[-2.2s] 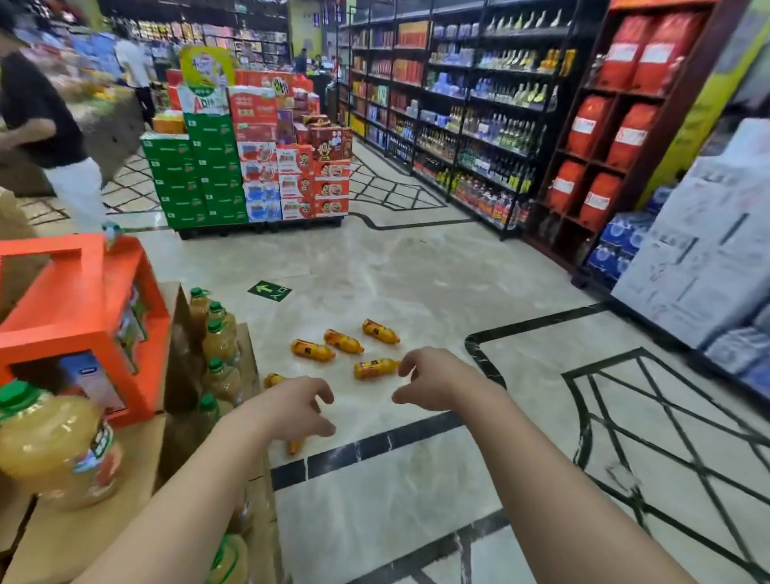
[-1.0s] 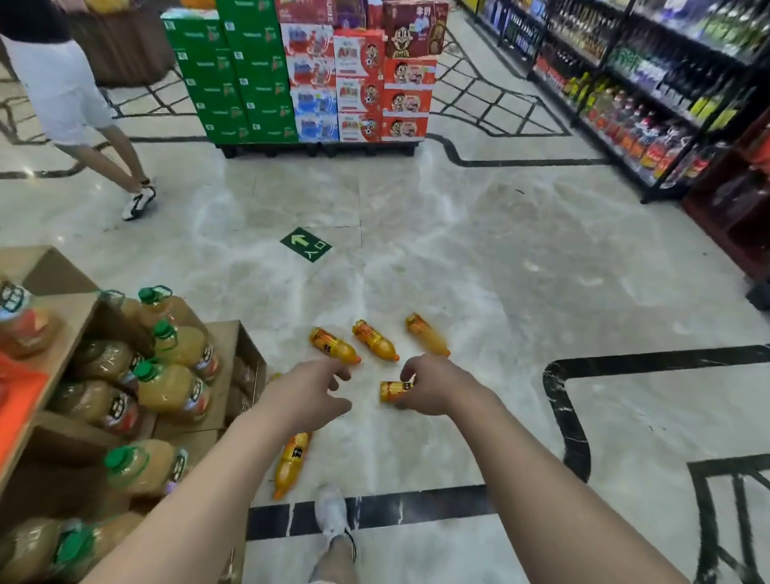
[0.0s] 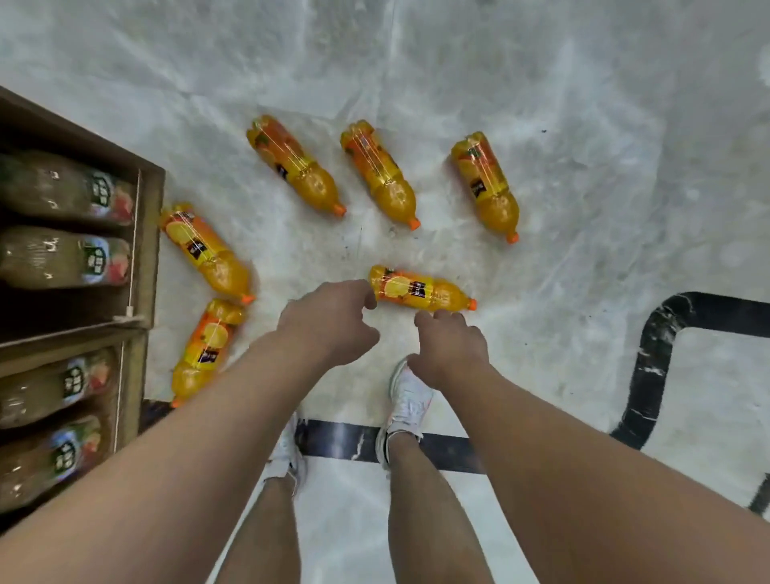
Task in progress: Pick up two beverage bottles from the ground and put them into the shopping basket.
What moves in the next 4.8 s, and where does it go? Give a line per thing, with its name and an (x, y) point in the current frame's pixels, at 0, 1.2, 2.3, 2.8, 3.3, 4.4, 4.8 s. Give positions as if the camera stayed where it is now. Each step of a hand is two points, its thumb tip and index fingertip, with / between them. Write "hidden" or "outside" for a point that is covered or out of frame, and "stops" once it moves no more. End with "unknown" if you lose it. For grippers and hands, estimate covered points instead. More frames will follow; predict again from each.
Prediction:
orange juice bottle: (420, 291) (378, 309) (286, 344) (236, 264) hidden hidden hidden
orange juice bottle: (206, 350) (206, 350) (214, 352) (144, 303) hidden hidden hidden
left hand: (373, 329)/(375, 302) (314, 348)/(318, 336) (224, 360)/(187, 319) (140, 304)/(70, 223) unknown
right hand: (413, 352)/(421, 317) (359, 334)/(374, 285) (257, 347)/(287, 305) (165, 266)/(235, 177) unknown

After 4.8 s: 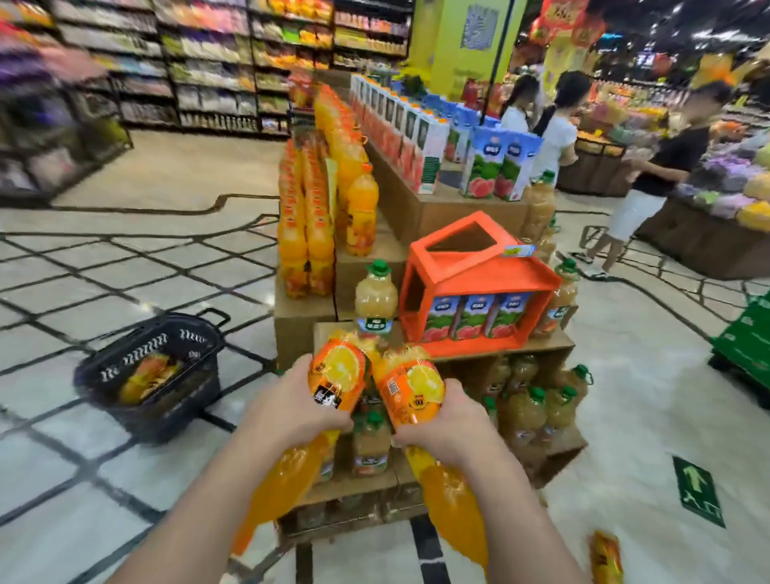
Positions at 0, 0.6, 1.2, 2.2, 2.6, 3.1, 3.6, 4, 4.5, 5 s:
orange juice bottle: (433, 448) (77, 411) (34, 316) (138, 315) (166, 363) (175, 374) (172, 377) (172, 377) hidden hidden
orange juice bottle: (307, 434) outside outside (103, 299) (142, 354) (155, 368) (146, 367) (146, 367) hidden hidden
left hand: (359, 427)/(324, 365) outside outside (121, 295)/(123, 294) (155, 352)/(152, 342) (160, 363)/(163, 354) (151, 333)/(166, 332) (147, 257)/(165, 257) (101, 190)/(128, 190) (43, 240)/(78, 242)
right hand: (390, 434)/(434, 395) (10, 409)/(109, 368) outside/(53, 294) (120, 298)/(157, 309) (156, 348)/(185, 356) (167, 365)/(183, 366) (167, 331)/(173, 335) (158, 251)/(168, 257) (106, 190)/(133, 196) (23, 248)/(55, 259)

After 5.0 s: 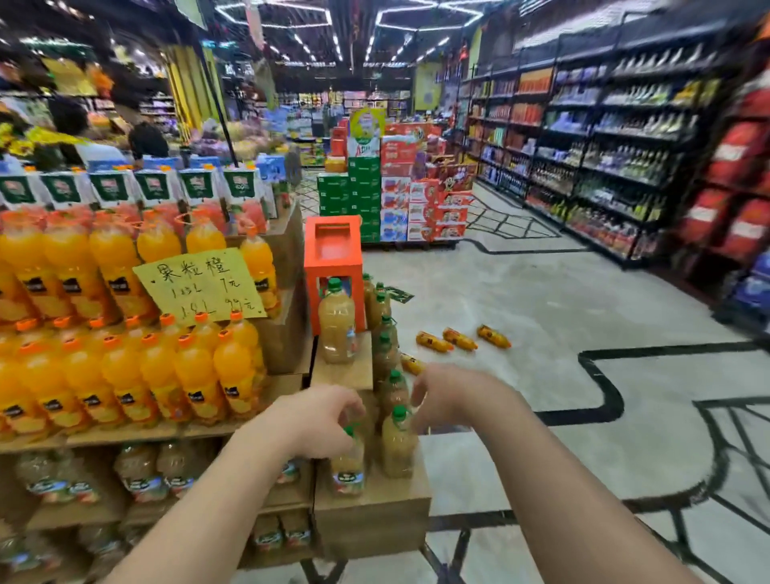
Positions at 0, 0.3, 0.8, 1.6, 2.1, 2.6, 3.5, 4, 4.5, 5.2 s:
orange juice bottle: (411, 364) (411, 364) (411, 364) (411, 364) (411, 364) (411, 364) (411, 364) (411, 366) (414, 349) (415, 254)
orange juice bottle: (434, 343) (434, 343) (434, 343) (434, 343) (434, 343) (434, 343) (434, 343) (431, 342) (430, 332) (442, 248)
left hand: (364, 447)/(369, 409) (490, 409)/(482, 380) (532, 348)/(523, 334) (496, 272)/(491, 270) (480, 249)/(471, 249) (441, 253)/(435, 254) (419, 336)/(406, 345) (418, 362)/(401, 366) (418, 343)/(403, 349) (423, 248)/(408, 252)
right hand: (409, 428)/(412, 407) (547, 392)/(541, 376) (584, 331)/(575, 316) (518, 261)/(516, 259) (491, 235)/(490, 237) (455, 241)/(454, 243) (430, 325)/(433, 322) (429, 344)/(430, 335) (426, 332)/(428, 326) (434, 247)/(440, 244)

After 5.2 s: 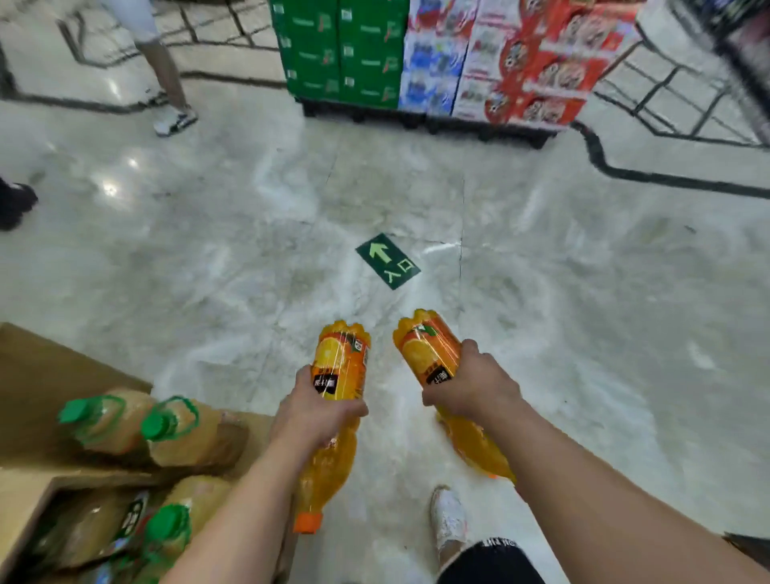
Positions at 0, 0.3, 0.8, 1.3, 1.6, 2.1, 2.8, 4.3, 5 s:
orange juice bottle: (331, 415) (311, 415) outside hidden hidden hidden hidden hidden hidden
orange juice bottle: (455, 395) (539, 455) outside hidden hidden hidden hidden hidden outside
left hand: (368, 406)/(321, 371) (378, 424)/(303, 329) outside/(202, 495) unknown
right hand: (421, 397)/(457, 355) (487, 468)/(537, 385) outside/(716, 538) unknown

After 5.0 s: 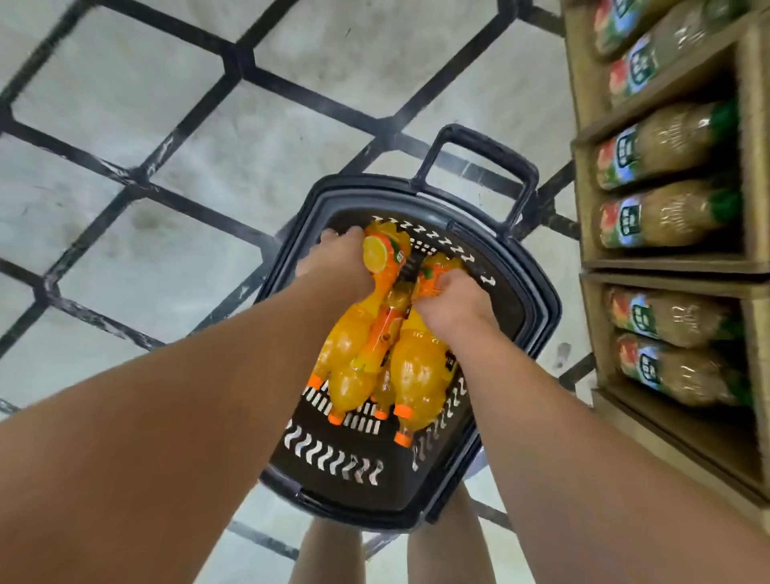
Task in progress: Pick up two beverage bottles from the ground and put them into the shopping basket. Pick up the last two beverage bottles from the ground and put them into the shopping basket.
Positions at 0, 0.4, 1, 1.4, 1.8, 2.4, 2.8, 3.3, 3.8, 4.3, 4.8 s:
orange juice bottle: (357, 307) (349, 330) (349, 330) hidden hidden hidden hidden hidden hidden hidden hidden
left hand: (365, 287)/(358, 243) (376, 309)/(390, 264) unknown
right hand: (419, 297)/(439, 280) (421, 315)/(446, 283) unknown

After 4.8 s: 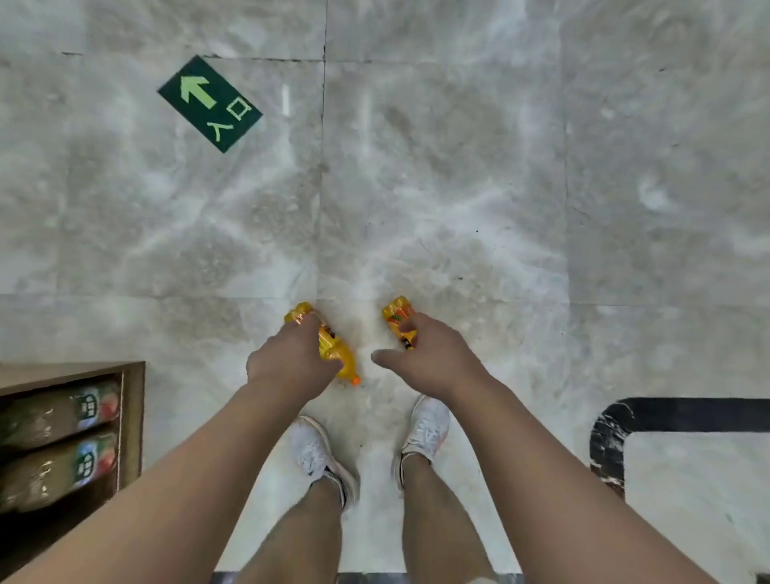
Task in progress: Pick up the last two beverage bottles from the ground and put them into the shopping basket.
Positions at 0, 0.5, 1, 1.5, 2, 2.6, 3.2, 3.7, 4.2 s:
orange juice bottle: (324, 343) (324, 343) (316, 345) (320, 348) (280, 288) hidden hidden hidden hidden
orange juice bottle: (407, 330) (407, 330) (412, 335) (413, 341) (466, 268) hidden hidden hidden hidden
left hand: (342, 356)/(319, 324) (355, 349)/(316, 340) (338, 336)/(291, 344) (339, 341)/(306, 324) (325, 283)/(285, 220) unknown
right hand: (373, 352)/(400, 325) (391, 343)/(414, 326) (400, 346)/(423, 316) (395, 342)/(422, 315) (413, 278)/(473, 215) unknown

